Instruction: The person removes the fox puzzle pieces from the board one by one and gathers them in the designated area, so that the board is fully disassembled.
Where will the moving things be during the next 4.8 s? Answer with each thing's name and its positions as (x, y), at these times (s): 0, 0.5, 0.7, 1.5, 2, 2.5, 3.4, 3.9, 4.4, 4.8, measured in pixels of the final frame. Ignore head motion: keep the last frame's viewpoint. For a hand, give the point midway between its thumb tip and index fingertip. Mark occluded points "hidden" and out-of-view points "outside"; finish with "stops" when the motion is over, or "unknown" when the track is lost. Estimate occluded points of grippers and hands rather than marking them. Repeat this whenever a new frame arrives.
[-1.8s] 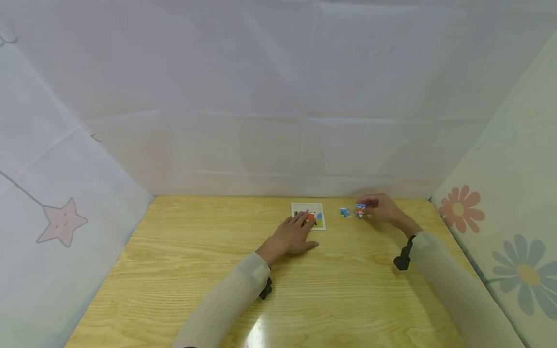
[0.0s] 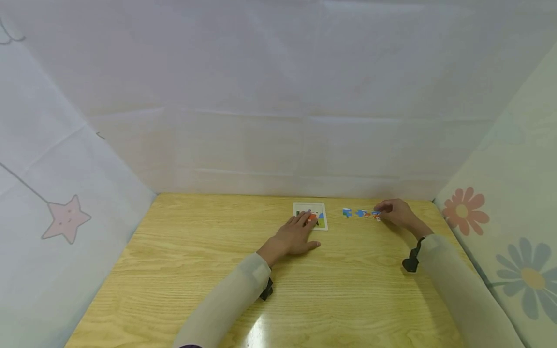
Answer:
right hand: (366, 213) (360, 207) (353, 206) (322, 207) (306, 209) (298, 209) unknown

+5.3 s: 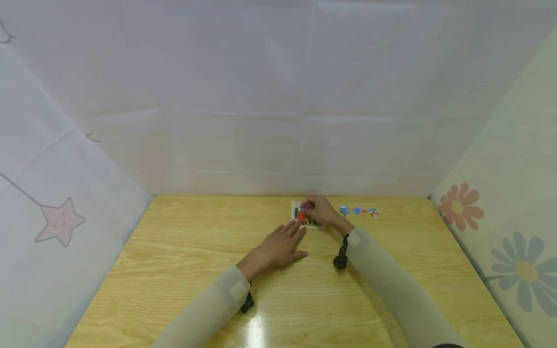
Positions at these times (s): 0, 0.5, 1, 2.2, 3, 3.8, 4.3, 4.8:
dark green and orange puzzle piece: (299, 214) (302, 209) (308, 209) (331, 213) (345, 218) stops
right hand: (291, 210) (293, 206) (299, 206) (322, 210) (337, 215) (339, 218) (338, 219) unknown

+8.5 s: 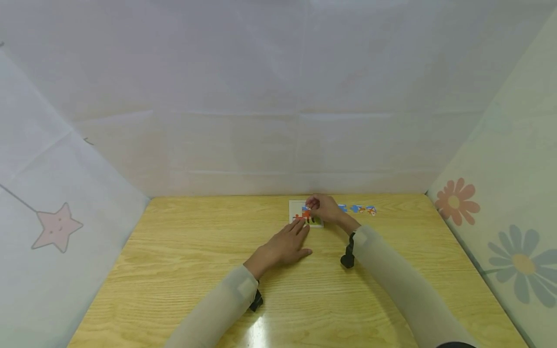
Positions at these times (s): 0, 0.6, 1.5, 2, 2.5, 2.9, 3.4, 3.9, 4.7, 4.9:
orange and blue fox-body puzzle piece: hidden (307, 212) (312, 209) (317, 209) (328, 210) (336, 213) (346, 215) (358, 215) (363, 221) (363, 221)

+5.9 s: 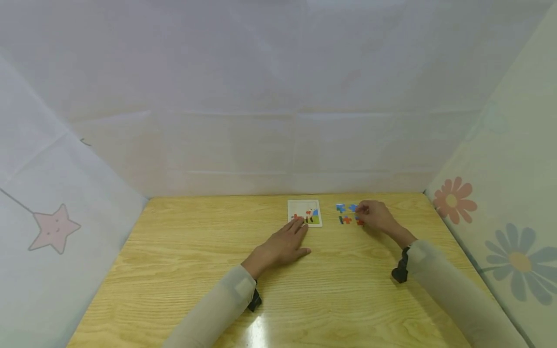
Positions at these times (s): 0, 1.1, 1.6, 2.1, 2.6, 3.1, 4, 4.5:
white and blue puzzle piece with orange tab: (313, 213) (313, 213) (314, 213) (314, 212) (314, 212) (314, 212) (322, 210) (332, 212)
right hand: (345, 214) (303, 209) (302, 212) (302, 211) (303, 209) (304, 208) (311, 206) (321, 206)

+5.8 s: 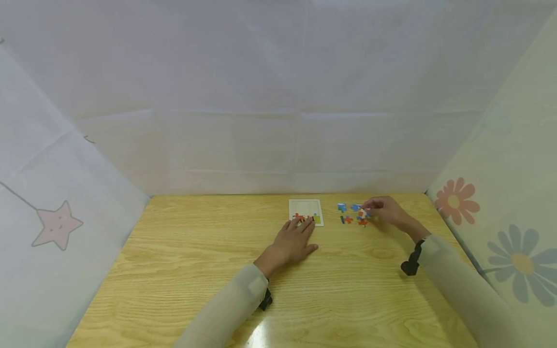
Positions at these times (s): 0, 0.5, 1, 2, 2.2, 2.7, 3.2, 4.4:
white and blue puzzle piece with orange tab: (366, 214) (375, 217) stops
right hand: (354, 209) (361, 213) (364, 216) (362, 214) (350, 212) (322, 210) (309, 211) (300, 208)

